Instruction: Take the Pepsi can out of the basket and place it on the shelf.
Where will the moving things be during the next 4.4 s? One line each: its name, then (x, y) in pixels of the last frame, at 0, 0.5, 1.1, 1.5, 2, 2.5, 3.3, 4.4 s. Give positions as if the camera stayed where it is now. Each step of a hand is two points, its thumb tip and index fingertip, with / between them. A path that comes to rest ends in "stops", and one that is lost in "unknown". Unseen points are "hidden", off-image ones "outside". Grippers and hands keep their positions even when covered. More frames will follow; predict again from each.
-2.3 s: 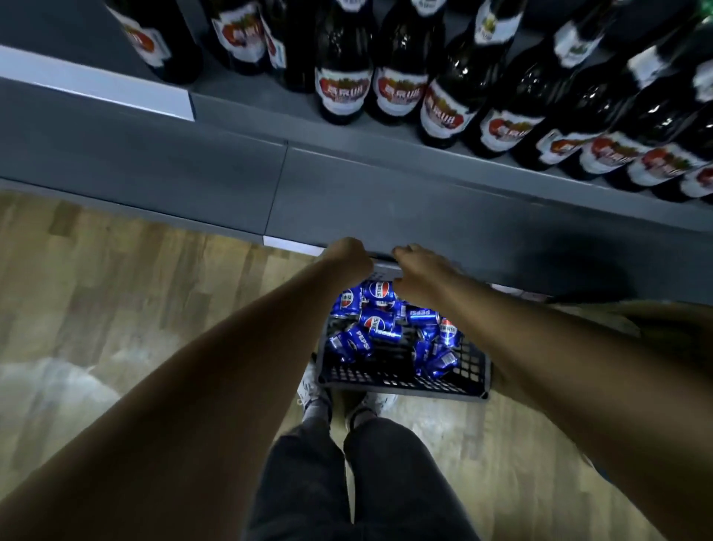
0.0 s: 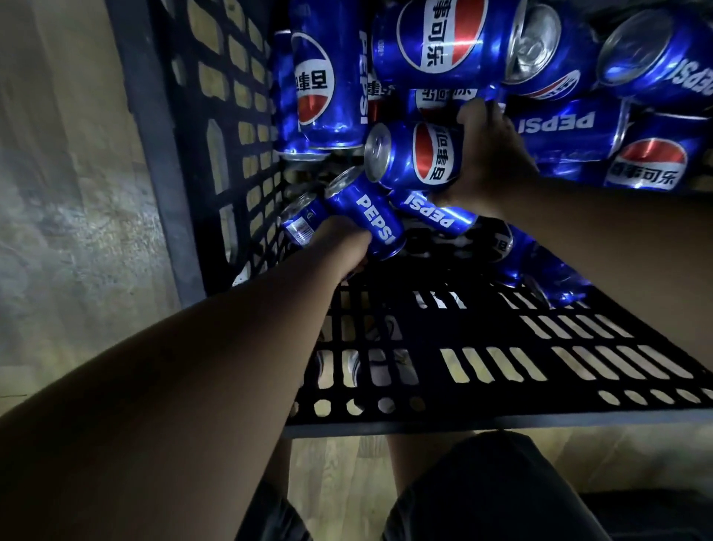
left hand: (363, 240)/(370, 249) (347, 265)/(349, 277) unknown
right hand: (415, 177)/(453, 121) (390, 203)/(415, 190) unknown

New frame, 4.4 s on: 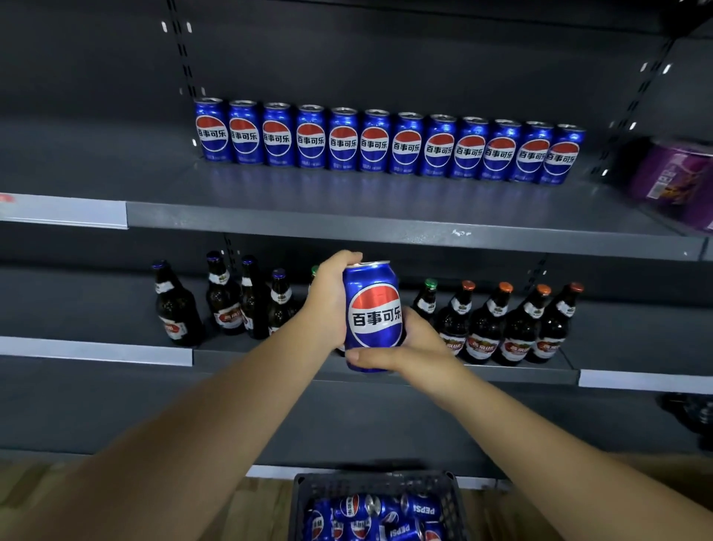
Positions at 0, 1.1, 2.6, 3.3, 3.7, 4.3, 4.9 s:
blue Pepsi can: (373, 315) (421, 344) (612, 178) (588, 159) stops
left hand: (365, 256)/(383, 279) (397, 279)/(404, 291) (573, 191)/(580, 198) (542, 183)/(550, 187) (542, 180)/(549, 184) (540, 182)/(535, 183) (545, 184)/(553, 188)
right hand: (349, 360)/(357, 321) (385, 383)/(413, 355) (583, 200)/(603, 183) (566, 178)/(594, 162) (565, 178)/(604, 159) (572, 174)/(596, 159) (590, 182)/(598, 176)

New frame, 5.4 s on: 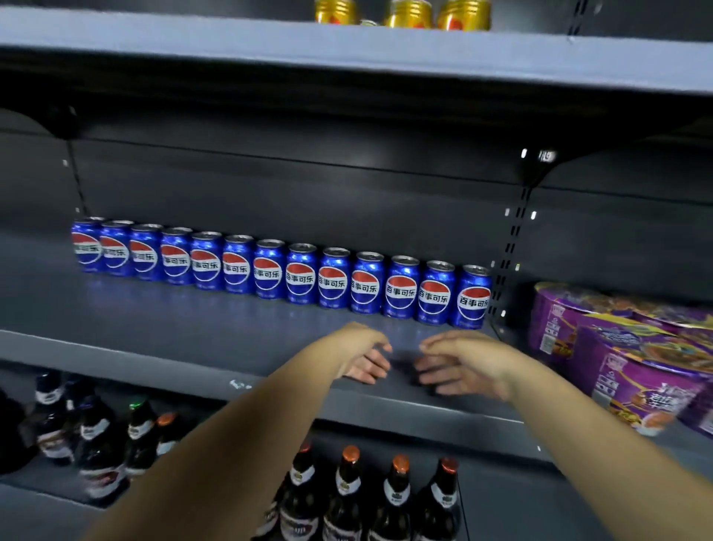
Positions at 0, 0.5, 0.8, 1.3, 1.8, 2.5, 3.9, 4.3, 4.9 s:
left hand: (387, 343)/(390, 351) (226, 346)/(227, 359) (132, 389)/(130, 400) outside outside outside outside outside outside
right hand: (416, 351)/(419, 349) (246, 401)/(258, 395) (123, 450)/(141, 441) outside outside outside unknown

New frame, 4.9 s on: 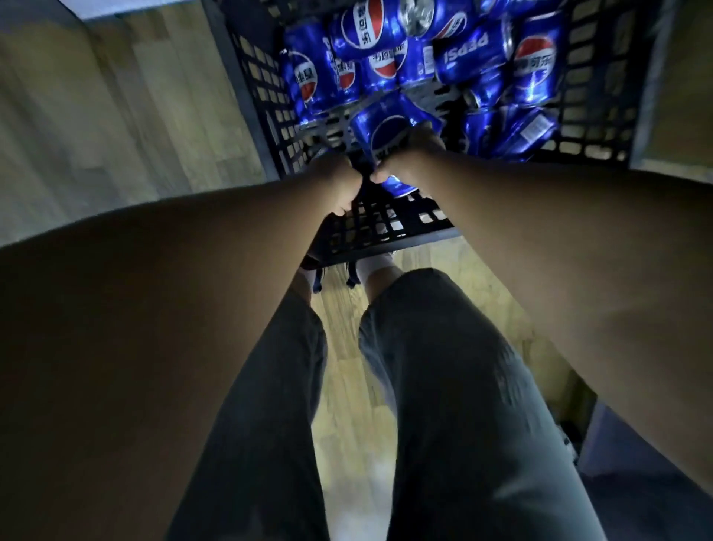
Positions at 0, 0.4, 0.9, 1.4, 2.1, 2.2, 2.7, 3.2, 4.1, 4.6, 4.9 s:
blue Pepsi can: (387, 143) (473, 95) hidden hidden hidden hidden hidden hidden hidden hidden hidden
left hand: (352, 178)/(354, 182) (326, 100)/(348, 135) unknown
right hand: (369, 175)/(404, 138) (430, 157)/(502, 96) unknown

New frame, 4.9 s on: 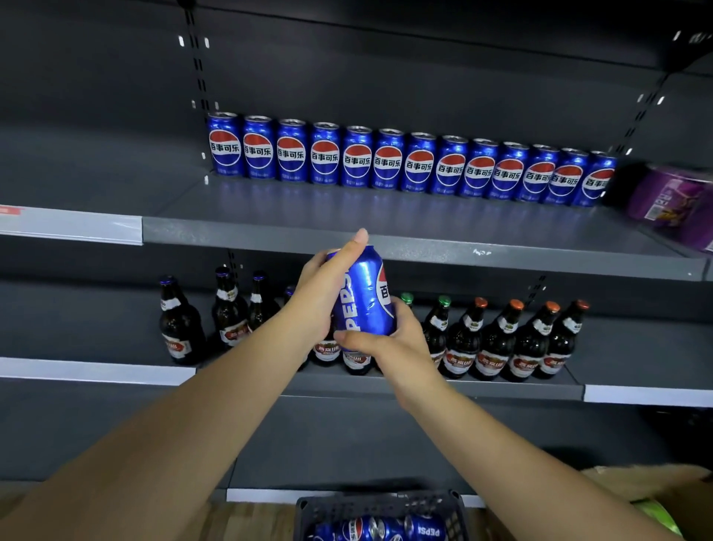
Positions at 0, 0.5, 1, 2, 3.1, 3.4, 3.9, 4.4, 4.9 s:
blue Pepsi can: (362, 294) (362, 292) (356, 309) (336, 237) (221, 158) (223, 157) (222, 155) (216, 152) (216, 149)
left hand: (374, 231)/(366, 257) (375, 230)/(365, 243) (361, 244)/(374, 258) (299, 216)/(309, 213) (202, 161)/(203, 160) (200, 171)/(203, 164) (202, 179)/(212, 169) (198, 180)/(199, 172) (220, 177)/(222, 178)
right hand: (328, 339)/(356, 299) (343, 339)/(344, 303) (339, 364)/(339, 321) (310, 287)/(321, 245) (207, 192)/(228, 169) (209, 188)/(232, 171) (210, 184)/(242, 181) (213, 181)/(245, 181) (240, 188)/(260, 195)

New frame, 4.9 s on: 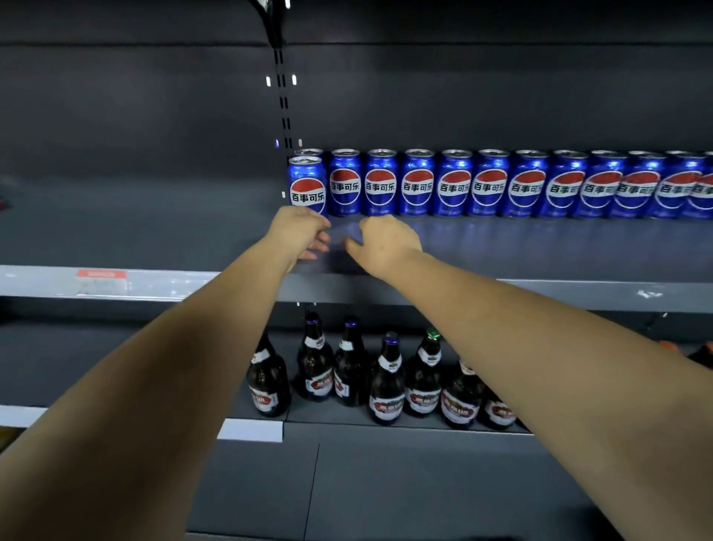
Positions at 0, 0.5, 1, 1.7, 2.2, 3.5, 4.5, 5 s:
left hand: (325, 223)/(330, 225) (404, 283)/(419, 287) (429, 366)/(443, 369) (442, 489)/(452, 496) outside outside outside unknown
right hand: (348, 234)/(365, 238) (432, 300)/(444, 301) (458, 390)/(476, 392) (478, 467)/(499, 480) outside outside outside unknown

